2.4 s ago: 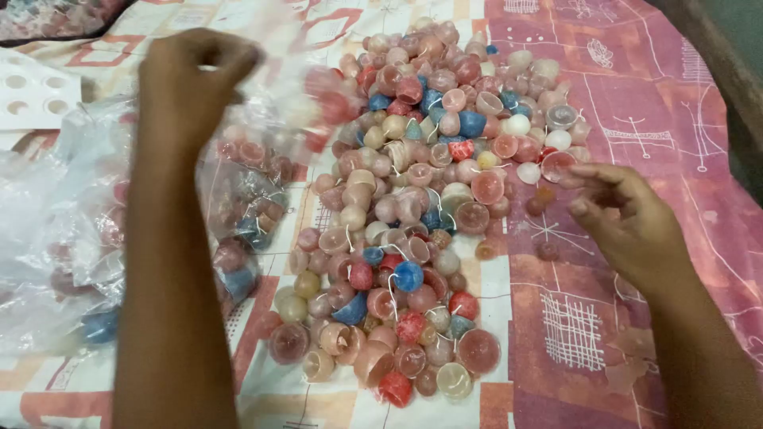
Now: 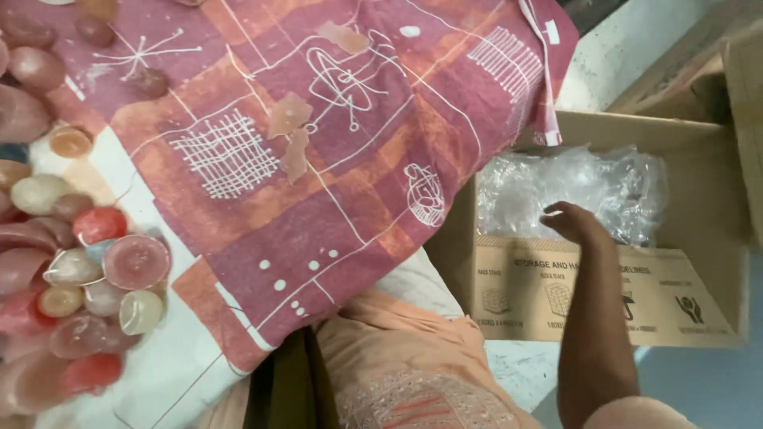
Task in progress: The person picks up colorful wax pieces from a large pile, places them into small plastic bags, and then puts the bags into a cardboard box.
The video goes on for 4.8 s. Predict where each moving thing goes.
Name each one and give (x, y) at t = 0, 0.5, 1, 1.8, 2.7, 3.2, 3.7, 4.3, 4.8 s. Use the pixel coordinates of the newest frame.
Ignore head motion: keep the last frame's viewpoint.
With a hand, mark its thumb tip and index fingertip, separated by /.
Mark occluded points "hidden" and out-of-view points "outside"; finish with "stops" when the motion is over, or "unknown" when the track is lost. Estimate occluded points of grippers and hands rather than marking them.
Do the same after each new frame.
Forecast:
small clear zip bag: hidden (523, 189) (676, 195) (169, 135) (64, 140) outside outside outside outside
small orange wax cup: (69, 142) (69, 142) (69, 142) (69, 142) (69, 142) (69, 142) (69, 142) (69, 142) (86, 140)
right hand: (540, 221)/(544, 210) (513, 210)/(536, 201) (646, 155)/(629, 148) (123, 90)/(136, 84) (130, 161)/(74, 125) (112, 150)/(81, 128) (123, 164)/(107, 119) (103, 33)/(96, 18) (138, 155)/(124, 108)

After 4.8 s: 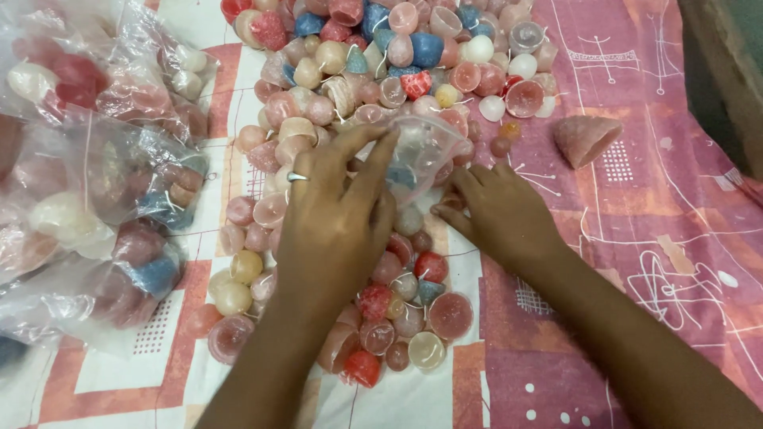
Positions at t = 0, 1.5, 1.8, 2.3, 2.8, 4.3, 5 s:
small clear zip bag: (422, 155) (500, 212) (499, 214) (478, 213) (486, 208) (413, 147) (425, 150)
small dusky pink wax piece: (500, 148) (500, 147) (501, 146) (467, 218) hidden hidden hidden
small amber wax piece: (510, 131) (510, 131) (510, 131) (510, 131) (507, 131) (401, 172) hidden
left hand: (377, 185)/(394, 133) (454, 239)/(481, 193) (454, 243)/(480, 192) (448, 239)/(472, 180) (446, 229)/(463, 174) (371, 167)/(375, 103) (387, 175)/(392, 107)
right hand: (441, 215)/(456, 184) (494, 160)/(498, 138) (497, 160)/(503, 134) (496, 237)/(497, 200) (502, 148)/(498, 125) (422, 247)/(428, 220) (431, 241)/(420, 217)

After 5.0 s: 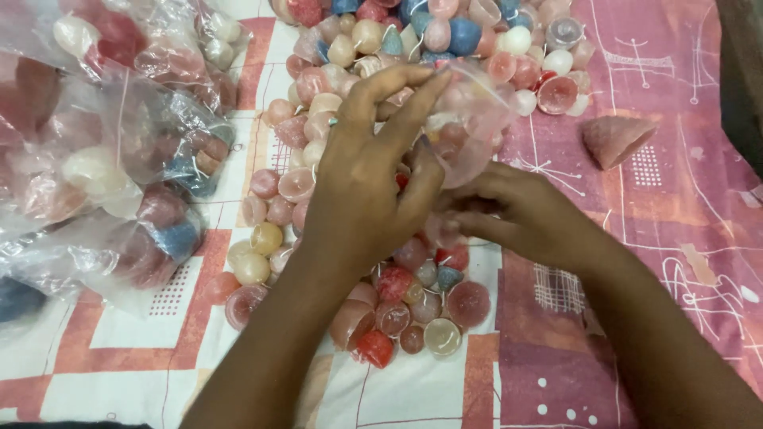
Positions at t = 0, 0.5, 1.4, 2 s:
small clear zip bag: (470, 125) (503, 173) (518, 196) (509, 204)
left hand: (425, 149)/(442, 76) (469, 196)/(492, 128) (484, 195)/(481, 146) (500, 192)/(493, 178)
right hand: (455, 224)/(446, 200) (551, 189)/(562, 175) (565, 182)/(579, 139) (538, 189)/(545, 162)

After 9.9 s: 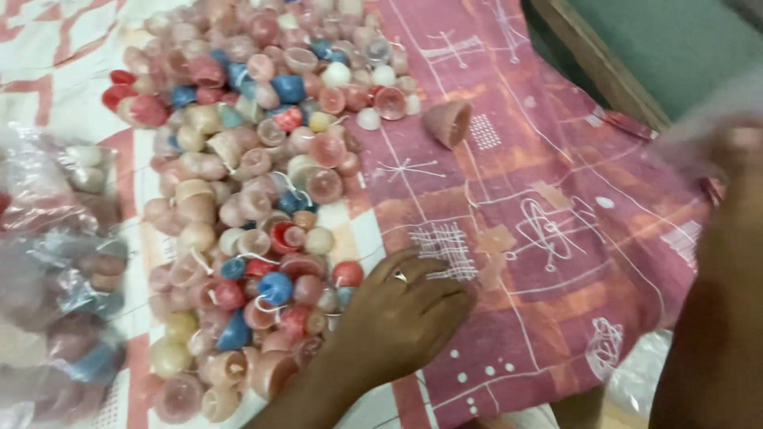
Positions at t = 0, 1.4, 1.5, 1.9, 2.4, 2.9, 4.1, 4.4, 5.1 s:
small clear zip bag: hidden (347, 184) (348, 182) (357, 197) (356, 209) (55, 84) (308, 181) (302, 167) (311, 170)
red wax cup: (347, 275) (347, 275) (347, 275) (347, 275) (347, 275) (347, 275) (331, 171) hidden hidden
cream wax cup: hidden (378, 349) (378, 349) (378, 349) (378, 349) (378, 349) (378, 349) (378, 349) (362, 346)
left hand: (457, 312)/(463, 293) (328, 234)/(327, 193) (333, 237)/(330, 190) (388, 280)/(389, 217) (340, 255)/(352, 205) (40, 151)/outside (284, 193)/(295, 145) (268, 186)/(275, 132) (261, 188)/(275, 137)

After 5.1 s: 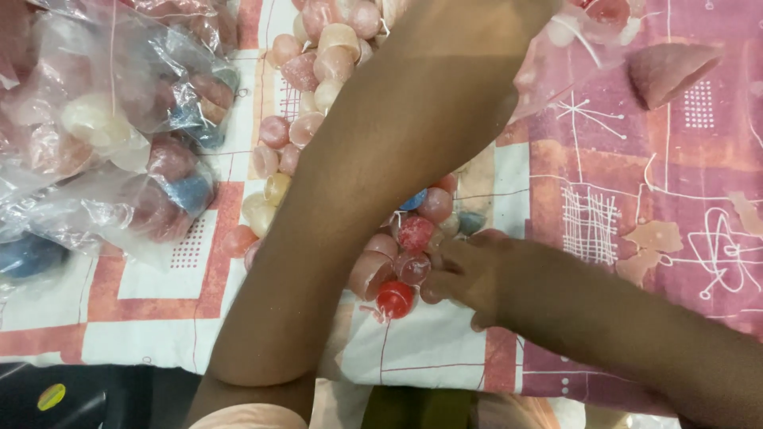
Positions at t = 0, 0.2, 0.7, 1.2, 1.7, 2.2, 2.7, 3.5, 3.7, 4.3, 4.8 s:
small clear zip bag: (566, 66) (561, 66) (556, 75) (553, 80) (556, 74) (555, 88) (563, 90) (553, 91) (572, 119) (565, 116) (579, 108)
red wax cup: hidden hidden hidden hidden hidden hidden (525, 119) (545, 147) (550, 153) (544, 159) hidden
off-white wax dome: hidden hidden hidden hidden hidden hidden hidden (511, 108) (533, 131) (527, 144) (537, 146)
left hand: (479, 66)/outside (488, 59)/(547, 3) (510, 79)/(551, 22) (493, 60)/(548, 6) (486, 78)/(520, 39) (494, 76)/(530, 44) (495, 87)/(548, 35) (483, 71)/(544, 44) (521, 83)/(513, 90) (546, 112)/(531, 87) (563, 102)/(542, 94)
right hand: (481, 325)/(436, 286) (492, 310)/(454, 297) (582, 105)/(600, 66) (507, 182)/(469, 157) (485, 203)/(468, 161) (574, 137)/(589, 81) (425, 227)/(411, 195) (618, 103)/(635, 61) (612, 141)/(640, 89) (591, 129)/(601, 91) (597, 132)/(607, 105)

